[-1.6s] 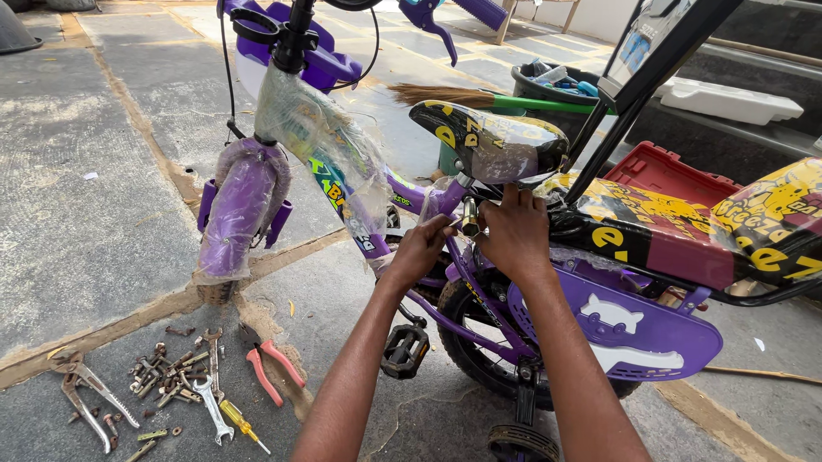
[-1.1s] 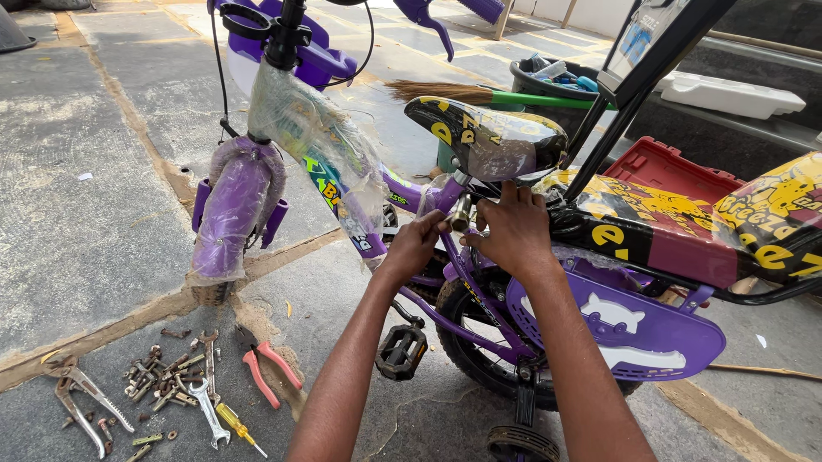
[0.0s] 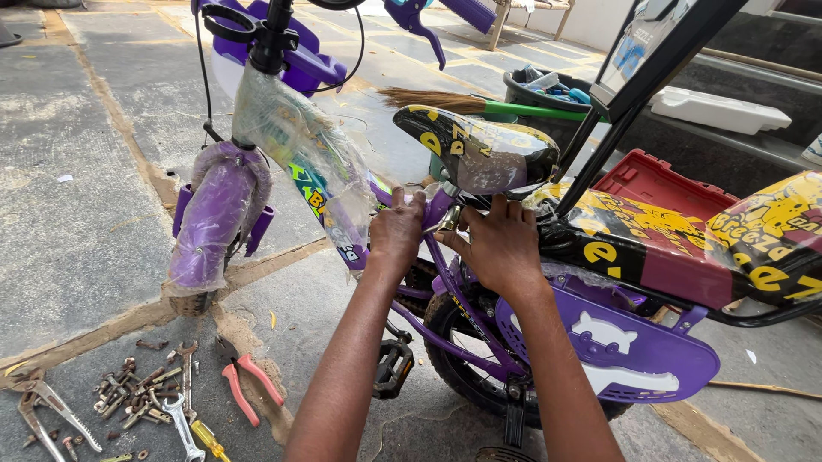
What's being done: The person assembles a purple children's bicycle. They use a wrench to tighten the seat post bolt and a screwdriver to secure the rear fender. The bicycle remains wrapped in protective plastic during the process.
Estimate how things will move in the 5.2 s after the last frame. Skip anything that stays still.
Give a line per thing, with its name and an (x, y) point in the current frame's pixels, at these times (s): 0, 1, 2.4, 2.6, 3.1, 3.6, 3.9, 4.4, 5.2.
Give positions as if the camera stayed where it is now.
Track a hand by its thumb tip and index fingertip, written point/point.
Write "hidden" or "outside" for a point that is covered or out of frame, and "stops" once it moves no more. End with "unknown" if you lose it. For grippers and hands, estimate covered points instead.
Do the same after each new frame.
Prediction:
metal socket wrench with crossbar: (448, 221) (452, 221) (455, 225) (453, 229) (451, 229) (455, 228) (454, 227) (451, 227) (457, 235)
left hand: (406, 218)/(418, 189) (403, 239)/(420, 189) (404, 249)/(423, 194) (400, 225)/(422, 192) (404, 234)/(419, 194) (412, 250)/(423, 206) (419, 244)/(427, 233) (410, 243)/(419, 227) (411, 243)/(421, 231)
right hand: (439, 239)/(468, 219) (446, 242)/(474, 221) (452, 251)/(472, 221) (448, 255)/(471, 221) (440, 250)/(478, 208) (448, 251)/(476, 204) (446, 249)/(474, 212) (442, 247)/(476, 217) (460, 258)/(474, 216)

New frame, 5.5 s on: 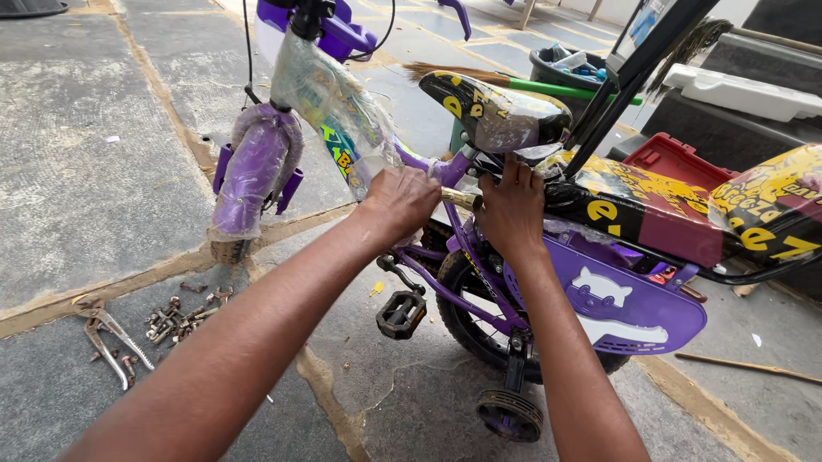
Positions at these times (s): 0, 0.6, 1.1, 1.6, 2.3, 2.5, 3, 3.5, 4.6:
metal socket wrench with crossbar: (460, 199) (469, 188) (474, 189) (470, 185) (462, 191) (463, 188) (466, 191) hidden hidden
left hand: (429, 192)/(422, 200) (434, 196)/(441, 182) (441, 203)/(451, 191) (446, 196)/(451, 191) (444, 193)/(437, 194) (439, 195)/(438, 182) (415, 202)/(437, 157) (428, 200)/(435, 162) (433, 198)/(435, 159)
right hand: (478, 208)/(487, 183) (492, 198)/(471, 208) (478, 194)/(461, 204) (459, 190)/(465, 205) (456, 207)/(471, 170) (457, 198)/(470, 166) (458, 200)/(473, 170) (449, 197)/(457, 193) (450, 204)/(459, 205)

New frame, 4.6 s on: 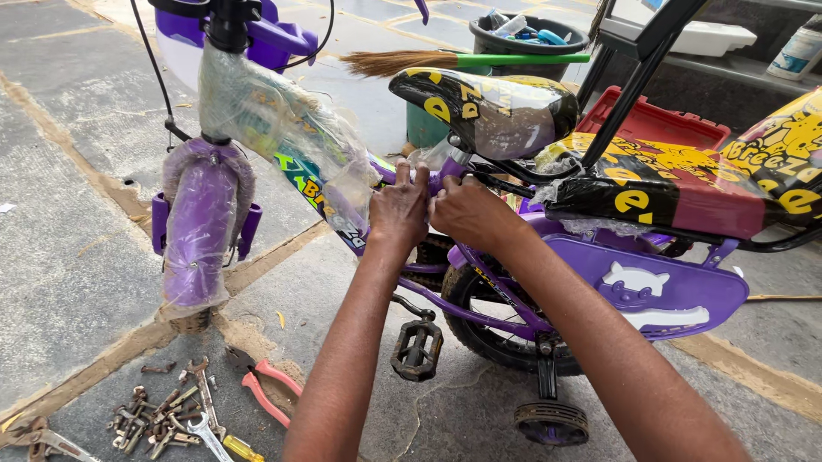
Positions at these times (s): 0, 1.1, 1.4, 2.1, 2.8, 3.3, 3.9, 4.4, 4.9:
left hand: (420, 209)/(415, 164) (430, 201)/(418, 173) (422, 207)/(417, 172) (421, 214)/(424, 171) (407, 210)/(410, 175) (394, 198)/(406, 182) (406, 212)/(425, 197) (424, 217)/(427, 206) (424, 213)/(428, 202)
right hand: (444, 214)/(454, 214) (445, 198)/(464, 186) (452, 185)/(441, 200) (453, 190)/(445, 199) (450, 195)/(442, 200) (457, 207)/(452, 209) (472, 198)/(458, 206) (476, 191)/(463, 200) (481, 193)/(462, 205)

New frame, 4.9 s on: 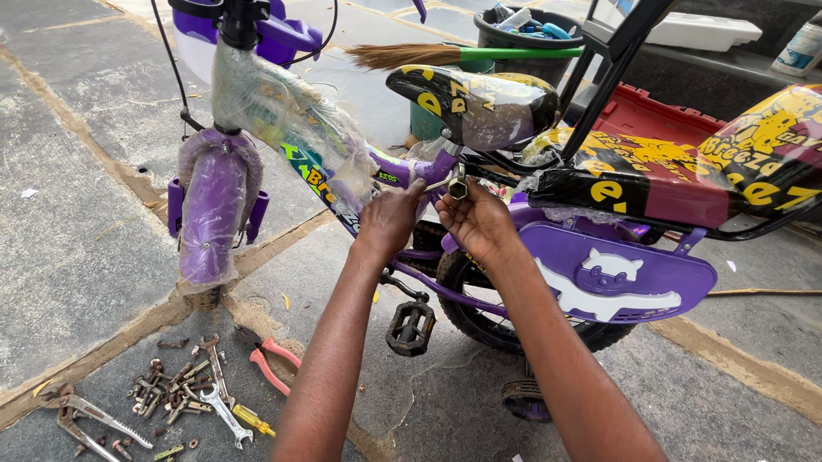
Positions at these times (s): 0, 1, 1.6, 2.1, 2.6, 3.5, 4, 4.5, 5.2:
metal socket wrench with crossbar: (456, 182) (455, 179) (454, 185) (449, 175) (448, 178) (444, 216) (451, 211) (464, 213) (252, 357)
left hand: (419, 196)/(422, 186) (425, 198)/(423, 188) (428, 205)/(426, 197) (412, 198)/(418, 178) (407, 196)/(414, 181) (414, 166)/(411, 169) (405, 199)/(419, 166) (435, 236)/(429, 231) (216, 386)/(223, 377)
right hand: (472, 178)/(454, 189) (464, 168)/(457, 181) (454, 177)/(450, 192) (442, 175)/(460, 200) (441, 174)/(440, 193) (455, 200)/(438, 220) (452, 213)/(448, 219) (474, 217)/(467, 224) (260, 368)/(259, 344)

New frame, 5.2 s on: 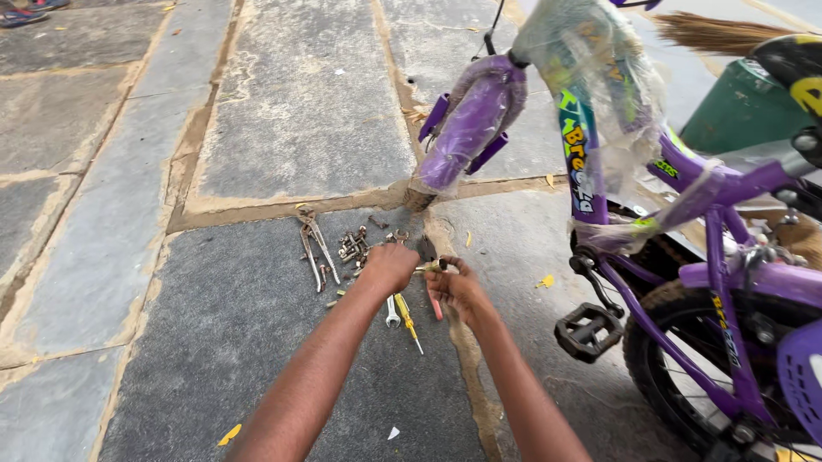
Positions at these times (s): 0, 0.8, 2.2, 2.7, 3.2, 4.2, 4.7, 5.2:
metal socket wrench with crossbar: (432, 266) (399, 274) stops
yellow-handled screwdriver: (407, 320) (403, 306) outside outside outside outside outside outside
left hand: (399, 272)/(405, 269) (366, 300)/(374, 275) (725, 269)/(739, 254) (730, 255)/(747, 235) (794, 274)/(817, 251) outside outside outside
right hand: (435, 278)/(440, 259) (411, 325)/(407, 293) outside outside outside outside outside outside

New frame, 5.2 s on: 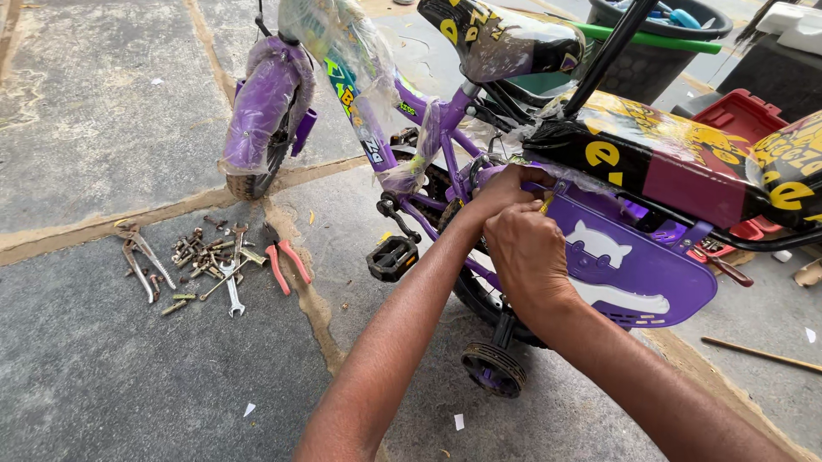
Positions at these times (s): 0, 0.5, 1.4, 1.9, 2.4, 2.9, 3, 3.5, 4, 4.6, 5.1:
yellow-handled screwdriver: (547, 201) (559, 201) (583, 200) (563, 213) (566, 210) (576, 203) (567, 195) (579, 206) (589, 215) (556, 192) hidden
right hand: (521, 223)/(535, 205) (522, 208)/(520, 208) (590, 205)/(595, 181) (563, 226)/(565, 222) (564, 209)/(579, 210) (570, 207)/(586, 198) (569, 211)/(581, 203) (574, 196)/(574, 198) (598, 201)/(592, 206) (574, 212)/(573, 216) (570, 203)/(570, 197)

